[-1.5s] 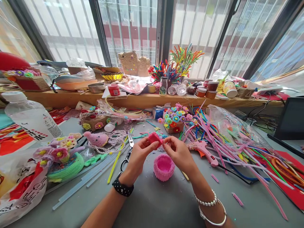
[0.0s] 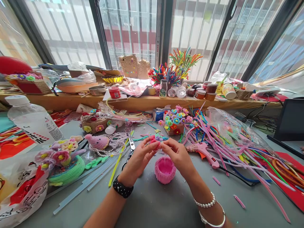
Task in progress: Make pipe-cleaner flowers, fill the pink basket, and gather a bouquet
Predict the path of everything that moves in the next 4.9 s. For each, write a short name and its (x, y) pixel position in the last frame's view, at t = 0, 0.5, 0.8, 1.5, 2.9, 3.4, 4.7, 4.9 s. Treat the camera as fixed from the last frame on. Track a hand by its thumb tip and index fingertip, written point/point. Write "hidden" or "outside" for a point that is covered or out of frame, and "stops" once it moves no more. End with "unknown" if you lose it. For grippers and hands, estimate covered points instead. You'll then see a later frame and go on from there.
small red pipe-cleaner flower piece: (153, 142) (155, 143) (153, 140) (155, 141) (153, 151) (155, 151) (143, 150) (144, 149)
left hand: (157, 142)/(154, 136) (157, 143)/(158, 140) (158, 141)/(157, 138) (163, 147)/(160, 136) (164, 153)/(158, 148) (164, 152)/(159, 148) (145, 133)/(149, 139) (148, 135)/(150, 140)
right hand: (163, 145)/(160, 149) (164, 145)/(159, 148) (165, 143)/(161, 146) (165, 143)/(165, 148) (164, 144)/(165, 152) (167, 141)/(167, 150) (170, 138)/(169, 144) (169, 139)/(168, 145)

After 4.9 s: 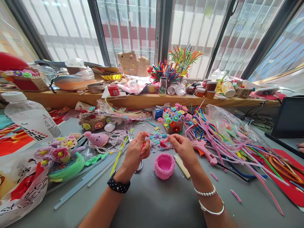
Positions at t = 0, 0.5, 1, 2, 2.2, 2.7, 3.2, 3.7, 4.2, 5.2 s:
small red pipe-cleaner flower piece: (143, 146) (152, 146) (148, 142) (159, 136) (158, 138) (155, 140) (153, 138) (156, 144) (151, 136) (155, 141)
small red pipe-cleaner flower piece: hidden hidden hidden (166, 136) (167, 138) (166, 137) (176, 132) (177, 136) stops
left hand: (147, 132)/(149, 137) (163, 145)/(162, 147) (146, 133)/(148, 135) (157, 141)/(159, 137) (157, 141)/(158, 139) (155, 139)/(156, 139) (157, 142)/(156, 139) (158, 148)/(158, 148) (153, 139)/(153, 138) (153, 142)/(155, 141)
right hand: (168, 136)/(167, 142) (165, 139)/(164, 144) (157, 149)/(159, 136) (167, 139)/(165, 134) (164, 141)/(162, 136) (172, 136)/(169, 133) (176, 124)/(180, 131) (166, 141)/(163, 141) (161, 139)/(160, 132) (164, 139)/(163, 140)

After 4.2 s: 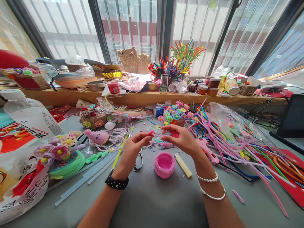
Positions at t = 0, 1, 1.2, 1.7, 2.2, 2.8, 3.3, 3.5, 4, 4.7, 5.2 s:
small red pipe-cleaner flower piece: (151, 134) (155, 140) (158, 146) (159, 142) (151, 139) (154, 142) (158, 141) (156, 145) (158, 150) (149, 138) (151, 142)
left hand: (153, 137)/(153, 136) (153, 141)/(155, 140) (158, 154)/(157, 146) (159, 142)/(155, 151) (150, 138)/(147, 147) (153, 137)/(152, 151) (158, 141)/(161, 138) (158, 146)/(159, 147) (159, 152)/(149, 161) (146, 133)/(142, 148) (152, 138)/(144, 151)
right hand: (161, 138)/(160, 131) (164, 138)/(163, 139) (162, 139)/(161, 138) (162, 133)/(160, 133) (162, 135)/(161, 136) (159, 138)/(158, 140) (166, 136)/(161, 136) (165, 138)/(160, 139) (164, 141)/(158, 142) (162, 136)/(155, 133) (162, 135)/(157, 135)

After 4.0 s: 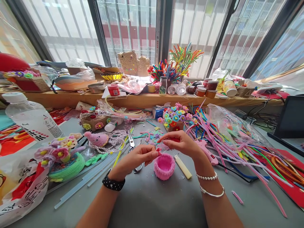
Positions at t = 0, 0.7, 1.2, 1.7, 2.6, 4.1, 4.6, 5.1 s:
small red pipe-cleaner flower piece: (158, 151) (149, 139) (152, 143) (150, 143) (160, 147) (157, 144) (154, 143) (155, 146)
left hand: (159, 153)/(150, 162) (146, 135)/(142, 149) (152, 139)/(144, 153) (149, 138)/(145, 149) (160, 147)/(159, 152) (157, 142)/(154, 150) (152, 138)/(149, 148) (155, 139)/(154, 151)
right hand: (164, 143)/(158, 144) (161, 137)/(155, 134) (162, 137)/(157, 136) (159, 138)/(156, 139) (163, 137)/(160, 140) (162, 136)/(160, 138) (161, 138)/(158, 141) (161, 137)/(160, 139)

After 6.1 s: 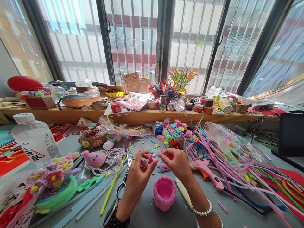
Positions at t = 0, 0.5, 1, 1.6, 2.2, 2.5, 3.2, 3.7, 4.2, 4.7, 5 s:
left hand: (156, 159)/(150, 154) (153, 160)/(151, 158) (154, 161)/(152, 157) (153, 161)/(151, 161) (153, 159)/(154, 158) (151, 160)/(153, 153) (149, 161)/(153, 156) (149, 161)/(151, 162) (148, 157)/(141, 157) (146, 159)/(150, 154) (147, 156)/(149, 152)
right hand: (159, 154)/(160, 158) (156, 161)/(156, 163) (152, 166)/(153, 166) (153, 162)/(155, 166) (156, 158)/(157, 165) (157, 156)/(158, 159) (156, 159)/(156, 165) (155, 160)/(153, 164) (157, 157)/(155, 162) (157, 158)/(155, 162) (160, 153)/(157, 157)

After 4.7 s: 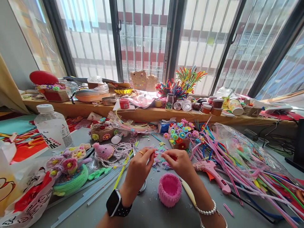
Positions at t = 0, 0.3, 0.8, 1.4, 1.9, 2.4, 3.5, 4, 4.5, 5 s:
small red pipe-cleaner flower piece: (155, 155) (157, 152) (157, 154) (156, 153) (155, 151) (154, 151) (157, 152) (158, 148) stops
left hand: (153, 155)/(157, 151) (154, 152)/(157, 149) (157, 155)/(160, 152) (159, 155)/(158, 153) (155, 153)/(153, 146) (159, 156)/(153, 147) (156, 153)/(156, 148) (157, 155)/(156, 146) (155, 155)/(157, 146) (153, 156)/(156, 152)
right hand: (164, 155)/(161, 158) (167, 150)/(164, 153) (164, 153)/(162, 157) (166, 152)/(164, 155) (161, 155)/(158, 153) (163, 153)/(161, 155) (163, 152)/(159, 154) (166, 151)/(162, 151) (165, 152)/(162, 155) (163, 155)/(162, 159)

